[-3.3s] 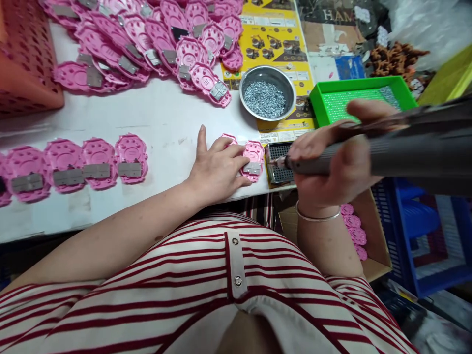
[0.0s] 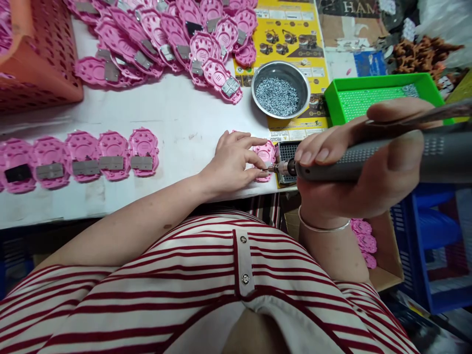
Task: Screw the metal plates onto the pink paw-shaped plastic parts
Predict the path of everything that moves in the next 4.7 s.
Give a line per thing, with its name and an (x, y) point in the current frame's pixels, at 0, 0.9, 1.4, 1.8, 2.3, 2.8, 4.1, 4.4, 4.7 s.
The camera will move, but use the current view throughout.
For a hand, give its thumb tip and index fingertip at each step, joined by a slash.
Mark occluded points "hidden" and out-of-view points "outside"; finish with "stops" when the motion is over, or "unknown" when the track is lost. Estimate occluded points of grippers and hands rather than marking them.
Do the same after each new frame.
grey electric screwdriver: (380, 160) hidden hidden hidden (395, 178) (398, 183) (389, 176) (428, 156) (435, 139)
pink paw-shaped part with metal plate: (265, 159) (264, 158) (263, 158) (264, 159) (217, 107) (191, 100) stops
pink paw-shaped part with metal plate: (237, 141) (237, 141) (237, 141) (237, 141) (237, 141) (236, 152) (247, 157) (257, 163) (261, 164)
left hand: (266, 172)/(266, 170) (265, 177)/(263, 161) (264, 173)/(262, 163) (264, 174)/(262, 162) (231, 127)/(215, 113) (234, 173)/(236, 155) (242, 160)/(245, 162) (252, 167)/(258, 170) (257, 168)/(262, 170)

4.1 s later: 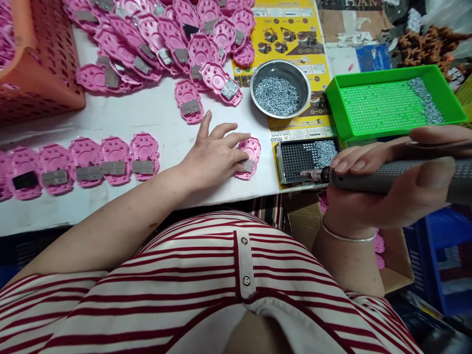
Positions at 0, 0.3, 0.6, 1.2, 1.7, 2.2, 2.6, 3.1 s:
grey electric screwdriver: (395, 177) (436, 154) (444, 136) (436, 128) (422, 161) (402, 161) (394, 153) (392, 155)
pink paw-shaped part with metal plate: (248, 158) (258, 164) (262, 165) stops
left hand: (243, 162)/(246, 163) (253, 168)/(259, 171) (258, 169)/(263, 171) (257, 170)/(260, 169) (257, 169)/(262, 167) (256, 167)/(259, 167) (256, 167)/(261, 167) (256, 167)/(263, 166)
right hand: (444, 159)/(425, 138) (450, 125)/(438, 110) (412, 117)/(413, 105) (397, 114)/(394, 102) (464, 123)/(438, 114) (367, 157)/(373, 125) (353, 153)/(357, 120) (354, 155)/(355, 120)

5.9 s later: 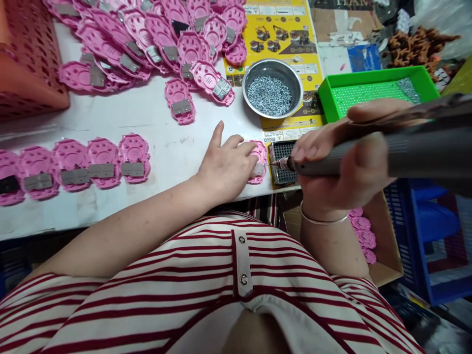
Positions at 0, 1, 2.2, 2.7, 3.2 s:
grey electric screwdriver: (383, 155) (388, 175) (366, 153) (383, 159) (442, 135)
left hand: (251, 166)/(256, 163) (267, 180)/(269, 175) (255, 178)/(258, 164) (255, 179)/(255, 167) (253, 181)/(254, 167)

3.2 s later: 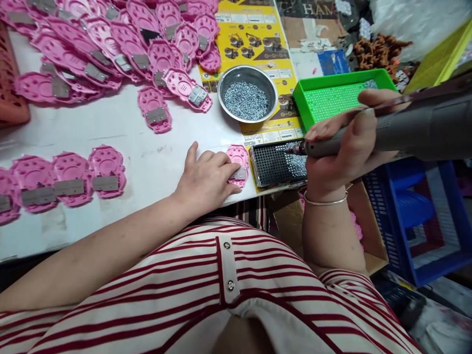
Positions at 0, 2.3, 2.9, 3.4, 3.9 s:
grey electric screwdriver: (391, 132) (346, 189) (319, 152) (318, 151) (316, 149)
left hand: (237, 183)/(237, 169) (247, 181)/(242, 182) (235, 179)/(231, 180) stops

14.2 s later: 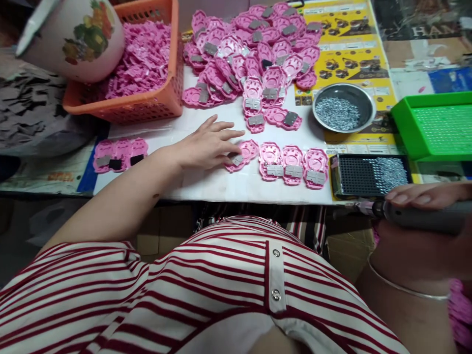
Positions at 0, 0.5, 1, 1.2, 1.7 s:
pink paw-shaped part with metal plate: (315, 168) (313, 172) (311, 173) (311, 174) (312, 180)
left hand: (229, 159)/(238, 153) (298, 179)/(302, 168) (314, 183)/(310, 178) (313, 181)/(308, 178) (313, 187)/(309, 183)

